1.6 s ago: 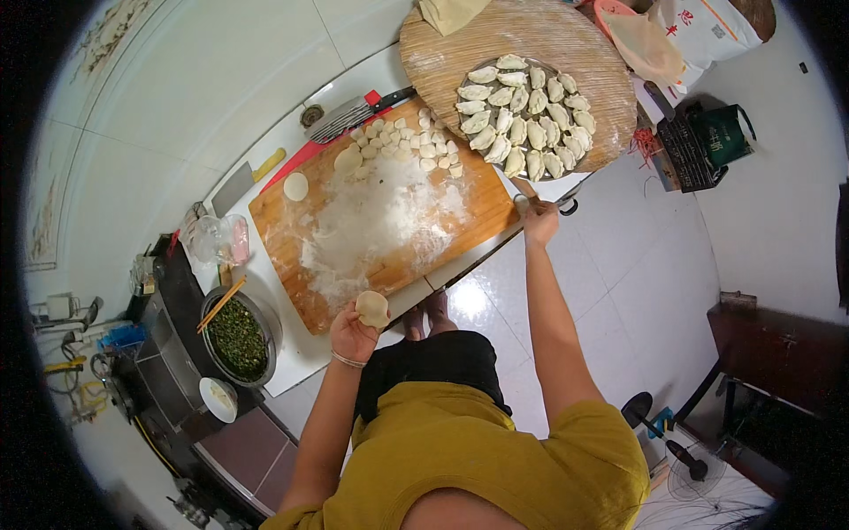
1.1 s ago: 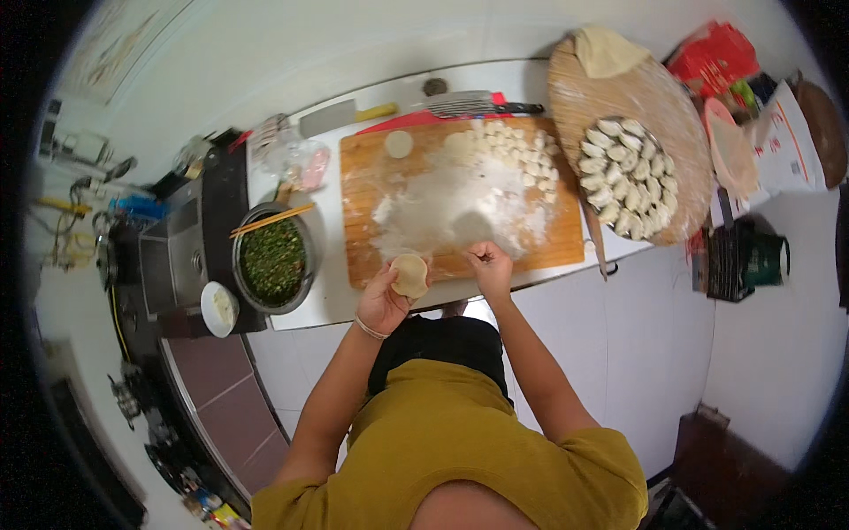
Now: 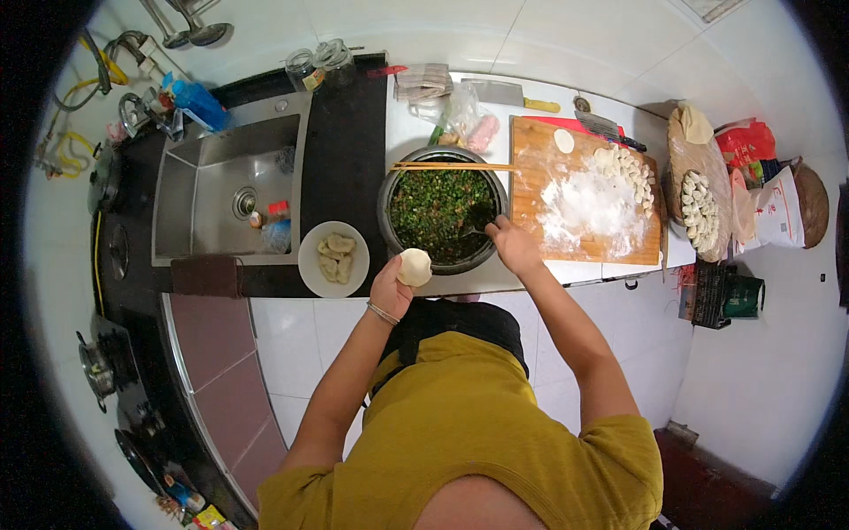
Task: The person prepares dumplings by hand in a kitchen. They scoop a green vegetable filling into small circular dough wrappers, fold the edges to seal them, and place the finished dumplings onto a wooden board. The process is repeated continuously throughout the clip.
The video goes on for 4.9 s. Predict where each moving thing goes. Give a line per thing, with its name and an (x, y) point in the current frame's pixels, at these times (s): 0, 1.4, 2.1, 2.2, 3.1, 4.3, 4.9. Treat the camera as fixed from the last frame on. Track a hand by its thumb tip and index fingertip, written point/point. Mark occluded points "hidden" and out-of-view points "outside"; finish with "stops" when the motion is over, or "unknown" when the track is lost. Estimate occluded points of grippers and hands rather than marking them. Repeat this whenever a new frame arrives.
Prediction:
round dough wrapper for a dumpling: (414, 266) (412, 255) (443, 231) (445, 228) (446, 224) hidden (454, 226)
metal spoon: (475, 231) (463, 247) (470, 232) (471, 233) (476, 224) (479, 228) (484, 235)
left hand: (397, 256)/(411, 252) (390, 245)/(408, 240) (412, 214)/(447, 212) (413, 212)/(450, 211) (415, 203)/(453, 202) unknown
right hand: (498, 237)/(495, 233) (491, 246)/(486, 247) (505, 245)/(493, 240) (503, 247)/(492, 241) (510, 246)/(503, 240) (506, 254)/(506, 254) (520, 248)/(515, 242)

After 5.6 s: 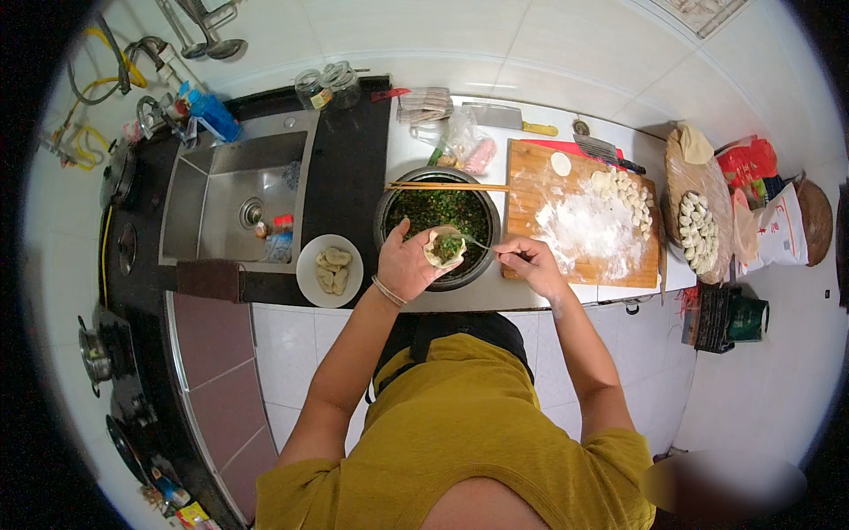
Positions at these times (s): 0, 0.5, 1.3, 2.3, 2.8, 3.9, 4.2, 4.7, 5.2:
round dough wrapper for a dumpling: (443, 246) (438, 242) (430, 238) (426, 234) (431, 239) (415, 249) (428, 247) (465, 247) (479, 254)
metal spoon: (471, 241) (461, 252) (460, 239) (459, 235) (457, 251) (465, 247) (471, 259) hidden hidden
left hand: (407, 220)/(453, 227) (401, 221)/(445, 223) (389, 223)/(436, 218) (384, 224)/(426, 214) (392, 219)/(439, 220) (380, 232)/(418, 230) (390, 226)/(430, 226) (438, 226)/(470, 225) (478, 246)/(487, 242)
right hand: (502, 256)/(496, 254) (498, 268)/(488, 261) (488, 263)/(486, 263) (483, 264)/(484, 264) (487, 271)/(483, 265) (470, 264)/(471, 258) (468, 266)/(469, 254) (485, 268)/(483, 261) (494, 253)/(494, 248)

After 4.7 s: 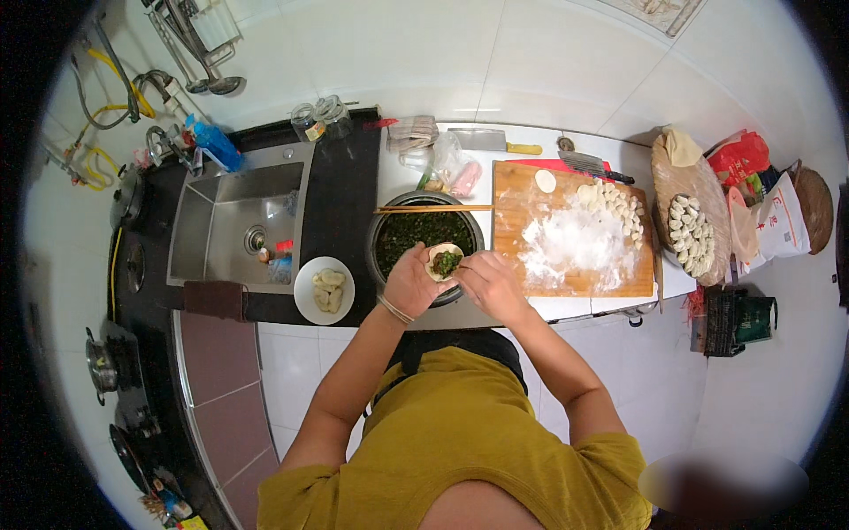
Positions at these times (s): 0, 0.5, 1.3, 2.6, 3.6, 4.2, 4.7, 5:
round dough wrapper for a dumpling: (444, 262) (458, 269) (449, 264) (446, 273) (518, 271) (547, 286) (557, 287) (560, 290)
left hand: (419, 245)/(450, 242) (457, 261)/(467, 258) (427, 247)/(451, 250) (449, 271)/(456, 264) (499, 254)/(527, 256) (532, 268)/(550, 270) (560, 292)/(560, 272) (558, 283)/(564, 273)
right hand: (463, 282)/(460, 274) (471, 267)/(470, 262) (481, 253)/(480, 241) (469, 275)/(467, 267) (535, 280)/(537, 267) (560, 285)/(563, 281) (566, 290)/(566, 286) (567, 286)/(567, 280)

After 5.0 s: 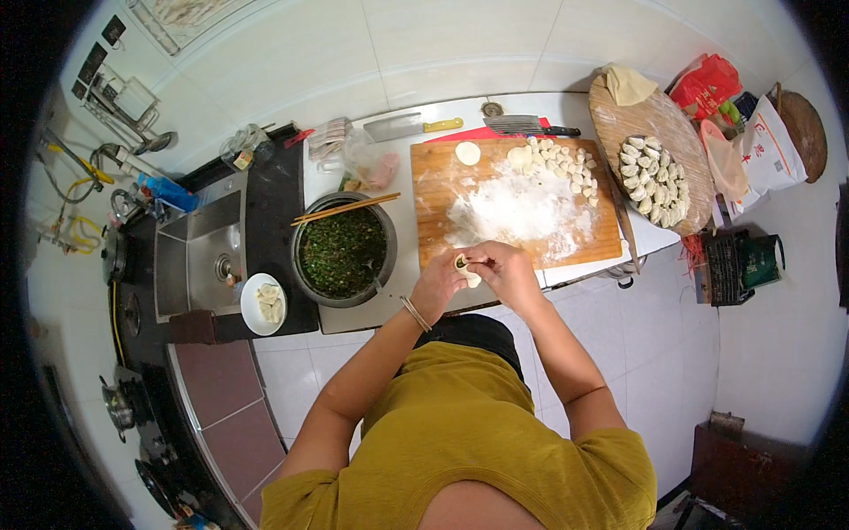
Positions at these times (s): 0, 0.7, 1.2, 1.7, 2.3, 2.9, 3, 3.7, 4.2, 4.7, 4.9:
round dough wrapper for a dumpling: (467, 270) (472, 280) (469, 275) (470, 277) (473, 276) (467, 250) (469, 249) (477, 249) (477, 254) stops
left hand: (462, 264)/(473, 251) (461, 258)/(477, 258) (450, 248)/(475, 254) (452, 247)/(479, 254) (452, 244)/(480, 251) (434, 233)/(478, 234) (435, 233)/(478, 234) (442, 236)/(480, 231) (442, 238)/(484, 237) (447, 238)/(486, 239) (453, 239)/(494, 244)
right hand: (473, 265)/(472, 258) (474, 269)/(469, 261) (477, 265)/(473, 255) (481, 267)/(471, 258) (481, 277)/(472, 254) (496, 272)/(488, 264) (495, 276)/(487, 268) (494, 262)/(497, 251) (497, 269)/(495, 265) (503, 263)/(502, 256) (504, 265)/(498, 259)

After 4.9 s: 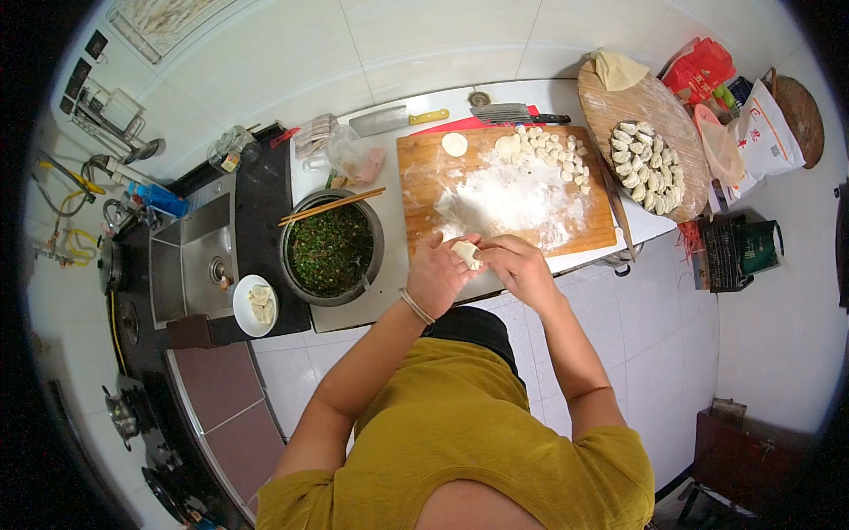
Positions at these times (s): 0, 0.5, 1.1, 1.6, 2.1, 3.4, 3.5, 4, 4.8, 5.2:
round dough wrapper for a dumpling: (467, 253) (484, 256) (485, 278) (506, 289) (603, 255) (653, 197) (660, 188) (656, 136) stops
left hand: (438, 233)/(480, 236) (477, 252)/(489, 241) (469, 252)/(500, 260) (498, 259)/(525, 282) (594, 231)/(608, 252) (647, 184)/(648, 189) (655, 177)/(650, 183) (620, 179)/(614, 186) (460, 231)/(465, 226) (288, 329)/(299, 325)
right hand: (490, 259)/(484, 252) (496, 255)/(501, 254) (503, 282)/(502, 279) (532, 294)/(530, 284) (614, 257)/(613, 250) (655, 200)/(655, 197) (654, 192)/(654, 190) (657, 145)/(652, 133) (590, 177)/(586, 167) (353, 278)/(346, 266)

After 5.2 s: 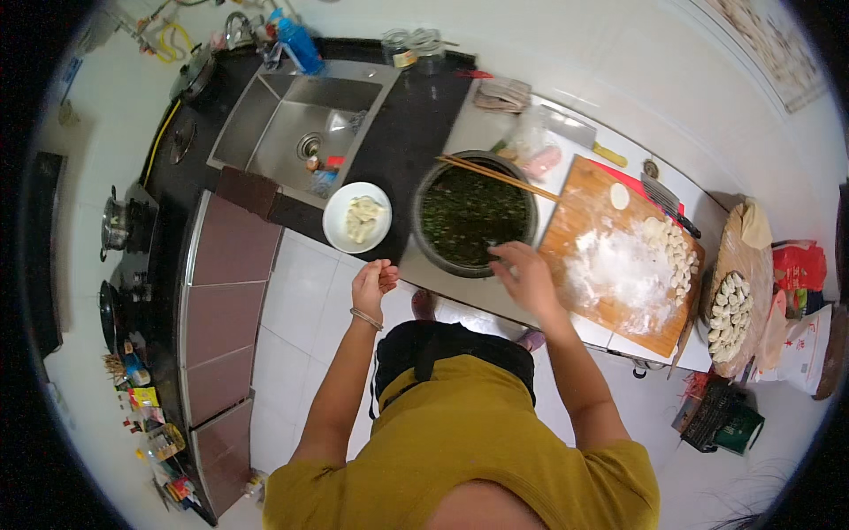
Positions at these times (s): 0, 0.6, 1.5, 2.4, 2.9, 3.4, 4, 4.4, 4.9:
round dough wrapper for a dumpling: (620, 196) (620, 196) (620, 196) (620, 196) (591, 191) (647, 271) (643, 284) (538, 282) (416, 253)
cooked dumpling: hidden (368, 208) (272, 433) hidden hidden hidden hidden hidden hidden
left hand: (376, 261)/(388, 263) (357, 238)/(359, 245) (335, 231)/(338, 221) (599, 202)/(594, 187) (579, 181)/(571, 175) (627, 264)/(627, 258) (612, 267)/(616, 275) (515, 262)/(531, 263) (408, 239)/(426, 240)
right hand: (496, 265)/(495, 250) (382, 213)/(379, 202) (299, 454)/(288, 430) (630, 316)/(630, 317) (635, 318)/(634, 317) (637, 284)/(629, 277) (631, 290)/(630, 282) (565, 285)/(570, 272) (504, 262)/(507, 258)

